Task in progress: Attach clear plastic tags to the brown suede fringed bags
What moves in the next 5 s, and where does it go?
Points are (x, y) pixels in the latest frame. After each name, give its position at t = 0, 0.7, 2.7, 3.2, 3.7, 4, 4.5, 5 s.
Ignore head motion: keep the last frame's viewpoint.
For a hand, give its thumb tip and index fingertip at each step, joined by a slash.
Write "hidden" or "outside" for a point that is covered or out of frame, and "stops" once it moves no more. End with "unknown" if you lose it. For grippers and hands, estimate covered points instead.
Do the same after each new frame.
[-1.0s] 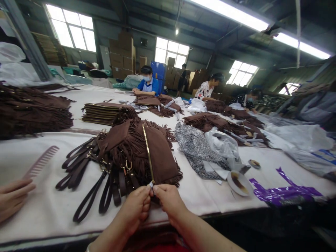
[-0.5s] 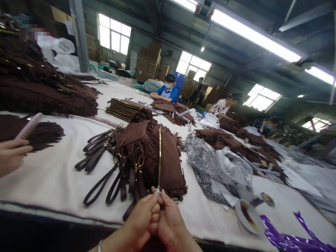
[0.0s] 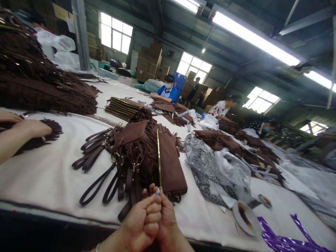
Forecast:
brown suede fringed bag with gold trim: (168, 162) (172, 161) (176, 165) (176, 163) (181, 165) (175, 157) (179, 154) (180, 154)
short clear plastic sleeve: (157, 193) (156, 207) (154, 174) stops
left hand: (156, 193)/(154, 199) (160, 203)/(164, 209) unknown
right hand: (156, 190)/(152, 190) (164, 189)/(159, 194) (181, 220)/(178, 212) (180, 219)/(177, 210) (188, 223)/(181, 213) (203, 209)/(198, 208) (223, 194)/(217, 194) (210, 198)/(210, 205)

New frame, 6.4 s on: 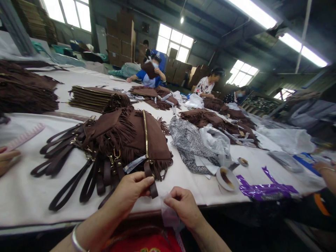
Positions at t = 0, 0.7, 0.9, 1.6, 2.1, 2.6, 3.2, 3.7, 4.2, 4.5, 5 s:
long clear plastic sleeve: (169, 213) (166, 215) (167, 216) (168, 219) (173, 222) (176, 209) (169, 204) (165, 203) (161, 200) (160, 203) (167, 201)
left hand: (156, 178)/(156, 180) (158, 184)/(158, 186) (158, 184)/(160, 184) (161, 191)/(161, 192) (156, 165)/(158, 170) (163, 171)/(164, 172) (159, 177)/(159, 177) (150, 175)/(152, 177) (147, 169)/(150, 173) (148, 170)/(150, 167) (160, 165)/(158, 168)
right hand: (166, 201)/(172, 204) (164, 200)/(167, 205) (165, 201)/(168, 207) (162, 198)/(160, 199) (166, 200)/(168, 207) (168, 175)/(167, 186) (162, 171)/(161, 180) (155, 188)/(155, 184) (156, 186)/(155, 190) (154, 198)/(156, 201) (162, 200)/(163, 204)

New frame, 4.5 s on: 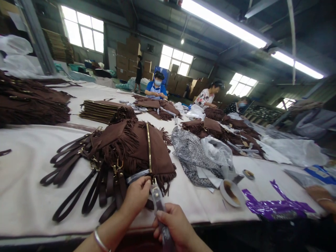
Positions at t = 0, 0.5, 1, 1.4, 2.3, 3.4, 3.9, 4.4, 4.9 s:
long clear plastic sleeve: (162, 217) (169, 215) (169, 210) (167, 211) (156, 207) (144, 201) (144, 210) (147, 217) (161, 225)
left hand: (150, 181)/(152, 178) (162, 176)/(160, 179) (158, 178)/(159, 181) (154, 181)/(155, 185) (157, 200)/(152, 198) (150, 194)/(149, 208) (153, 197)/(152, 205) (158, 197)/(154, 205) (162, 189)/(166, 195)
right hand: (156, 210)/(157, 215) (163, 213)/(164, 218) (163, 197)/(163, 204) (158, 190)/(158, 196) (154, 184)/(155, 187) (158, 174)/(157, 180) (161, 175)/(158, 177) (162, 171)/(161, 173) (162, 207)/(157, 223)

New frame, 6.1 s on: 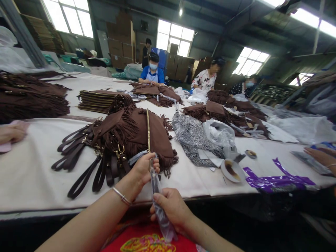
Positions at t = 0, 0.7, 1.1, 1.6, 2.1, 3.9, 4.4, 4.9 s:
long clear plastic sleeve: (159, 202) (154, 190) (144, 183) (140, 190) (135, 196) hidden hidden hidden
left hand: (158, 155)/(155, 159) (156, 195)/(156, 197) (147, 194)/(144, 204) (135, 208)/(131, 223) (127, 216)/(128, 227) unknown
right hand: (153, 194)/(155, 202) (149, 182)/(149, 189) (140, 181)/(140, 187) (149, 161)/(152, 162) (154, 154)/(153, 163) unknown

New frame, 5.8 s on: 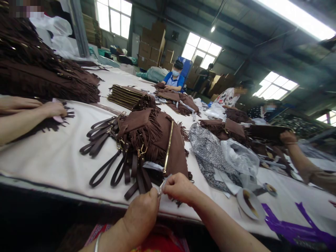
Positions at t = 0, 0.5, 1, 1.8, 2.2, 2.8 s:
long clear plastic sleeve: (160, 190) (161, 190) (165, 186) (152, 208) (162, 190) (155, 206)
left hand: (155, 198)/(156, 201) (157, 198)/(159, 185) (158, 194)/(160, 200) (162, 194)/(160, 206) (163, 194)/(161, 208) (161, 196)/(158, 203)
right hand: (166, 190)/(165, 196) (167, 190)/(166, 195) (168, 197)/(165, 201) (161, 197)/(159, 194) (164, 194)/(159, 193) (168, 184)/(162, 187)

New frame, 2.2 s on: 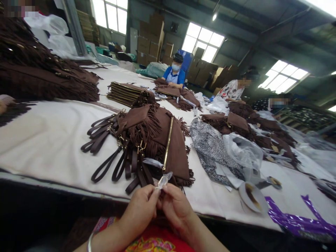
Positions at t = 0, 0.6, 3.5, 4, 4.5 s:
long clear plastic sleeve: (161, 185) (154, 200) hidden hidden hidden
right hand: (163, 188)/(158, 188) (166, 179)/(161, 182) unknown

